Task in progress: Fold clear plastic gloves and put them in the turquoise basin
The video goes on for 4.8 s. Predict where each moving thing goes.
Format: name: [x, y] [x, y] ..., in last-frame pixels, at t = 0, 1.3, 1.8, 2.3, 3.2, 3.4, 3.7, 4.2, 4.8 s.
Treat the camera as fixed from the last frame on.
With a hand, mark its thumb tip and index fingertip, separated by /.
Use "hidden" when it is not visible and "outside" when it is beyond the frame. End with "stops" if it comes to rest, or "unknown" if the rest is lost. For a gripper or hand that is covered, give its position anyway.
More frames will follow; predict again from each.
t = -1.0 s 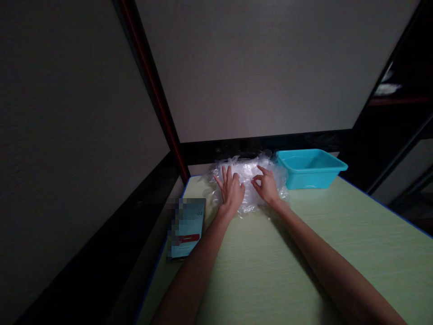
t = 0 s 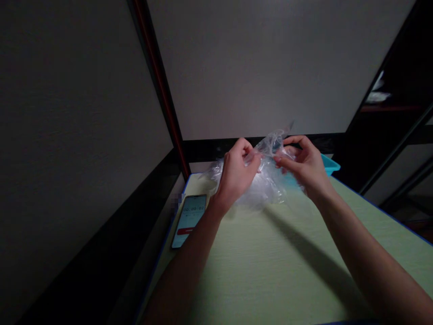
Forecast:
clear plastic glove: [269, 164] [284, 238] [285, 232] [286, 236] [291, 236] [287, 236] [286, 234] [284, 230] [285, 239]
left hand: [258, 156]/[253, 158] [265, 210]/[263, 209] [261, 218]/[260, 204] [251, 221]/[257, 209] [260, 203]/[260, 201] [268, 214]/[263, 209] [272, 217]/[267, 218] [262, 207]/[271, 215] [249, 214]/[248, 202]
right hand: [272, 157]/[285, 145] [284, 218]/[280, 195] [289, 200]/[289, 188] [293, 206]/[291, 193] [292, 205]/[293, 197] [292, 202]/[294, 196] [292, 201]/[295, 195] [291, 203]/[292, 195] [305, 215]/[298, 203]

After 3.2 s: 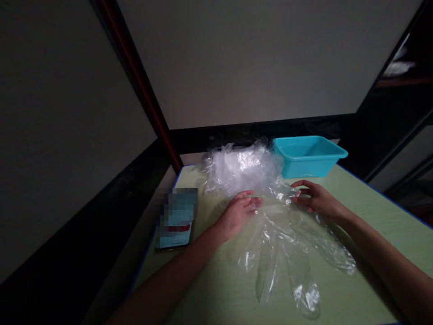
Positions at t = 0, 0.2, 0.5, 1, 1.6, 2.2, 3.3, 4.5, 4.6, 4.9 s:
clear plastic glove: [288, 235] [284, 233] [282, 231] [280, 227] [281, 236] [281, 241] [286, 246] stops
smartphone: [177, 218] [177, 218] [177, 218] [177, 218] [177, 218] [177, 218] [177, 218] [180, 216] [183, 209] [184, 208]
left hand: [253, 198]/[255, 195] [263, 210]/[258, 204] [268, 213]/[262, 215] [256, 202]/[267, 212] [243, 208]/[243, 195] [240, 202]/[240, 192] [263, 223]/[255, 201] [184, 239]/[157, 211] [191, 229]/[166, 203] [238, 225]/[233, 200]
right hand: [290, 198]/[292, 189] [291, 195]/[294, 187] [290, 194]/[294, 186] [290, 196]/[291, 187] [305, 209]/[297, 195] [271, 232]/[260, 202] [268, 218]/[263, 198] [276, 212]/[271, 196] [275, 211]/[271, 196] [274, 215]/[270, 197]

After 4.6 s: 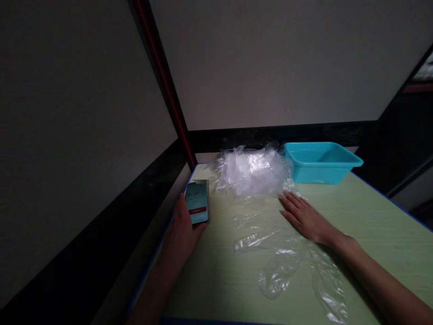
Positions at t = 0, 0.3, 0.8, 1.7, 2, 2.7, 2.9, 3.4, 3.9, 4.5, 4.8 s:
clear plastic glove: [288, 246] [288, 246] [286, 250] [294, 248] [295, 248] [289, 246] [291, 239] [301, 238] [299, 237] [299, 245] [298, 248]
left hand: [202, 221]/[182, 195] [244, 222]/[241, 198] [288, 243]/[280, 215] [285, 243]/[278, 211] [284, 243]/[279, 212] [283, 239]/[277, 207] [275, 230]/[268, 201] [276, 235]/[268, 201] [264, 207]/[267, 196] [277, 233]/[277, 208] [280, 233]/[277, 209]
right hand: [282, 214]/[279, 199] [280, 217]/[277, 199] [272, 221]/[264, 202] [285, 219]/[283, 197] [295, 212]/[293, 192] [280, 226]/[277, 198] unknown

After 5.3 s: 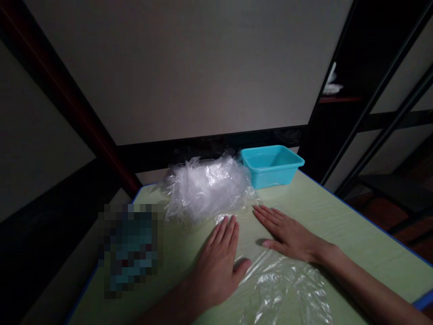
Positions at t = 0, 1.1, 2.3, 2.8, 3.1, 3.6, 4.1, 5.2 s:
clear plastic glove: [269, 266] [267, 270] [271, 261] [274, 256] [276, 252] [273, 255] [270, 258] [270, 254]
left hand: [249, 261]/[240, 226] [248, 265]/[244, 233] outside/[291, 286] [278, 322]/[289, 290] outside/[289, 290] outside/[295, 287] outside outside
right hand: [262, 248]/[253, 213] [252, 252]/[242, 218] [261, 242]/[250, 210] [265, 237]/[257, 207] [273, 216]/[271, 194] [284, 196]/[281, 182] [282, 269]/[268, 233] [296, 215]/[291, 195]

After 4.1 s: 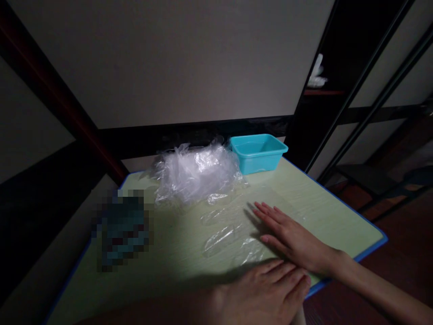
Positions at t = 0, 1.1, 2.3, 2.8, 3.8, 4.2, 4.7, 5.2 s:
clear plastic glove: [254, 230] [254, 229] [259, 229] [262, 242] [259, 239] [258, 237] [258, 234] [254, 231]
left hand: [305, 311]/[312, 280] [300, 310]/[308, 283] [302, 311]/[309, 287] [273, 284]/[266, 233] [240, 206]/[239, 198] [225, 191]/[235, 182] outside/[286, 312] [276, 290]/[274, 296]
right hand: [263, 238]/[252, 210] [279, 196]/[276, 180] [272, 224]/[261, 201] [270, 250]/[260, 219] [290, 198]/[283, 201] [289, 210]/[282, 203] [314, 235]/[308, 233] [309, 232]/[300, 231]

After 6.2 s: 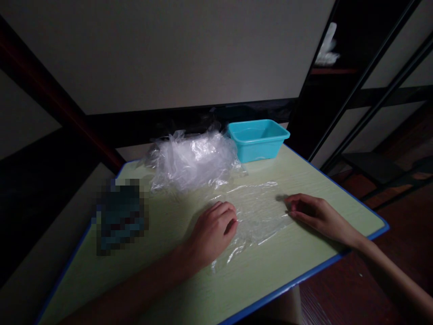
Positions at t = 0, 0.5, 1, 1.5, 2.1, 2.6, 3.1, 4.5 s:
clear plastic glove: [252, 218] [258, 220] [285, 248] [278, 248] [247, 220] [242, 227] [246, 223] [252, 223]
left hand: [235, 221]/[237, 228] [246, 241]/[246, 231] [243, 289]/[233, 287] [234, 207]/[229, 204] [217, 190]/[219, 183] [233, 212]/[231, 189] [235, 213]/[228, 188] [237, 233]/[226, 205]
right hand: [291, 212]/[285, 206] [303, 212]/[294, 203] [345, 223]/[335, 203] [293, 178]/[289, 160] [268, 170]/[266, 165] [234, 208]/[226, 189] [255, 198]/[249, 179] [261, 203]/[256, 182]

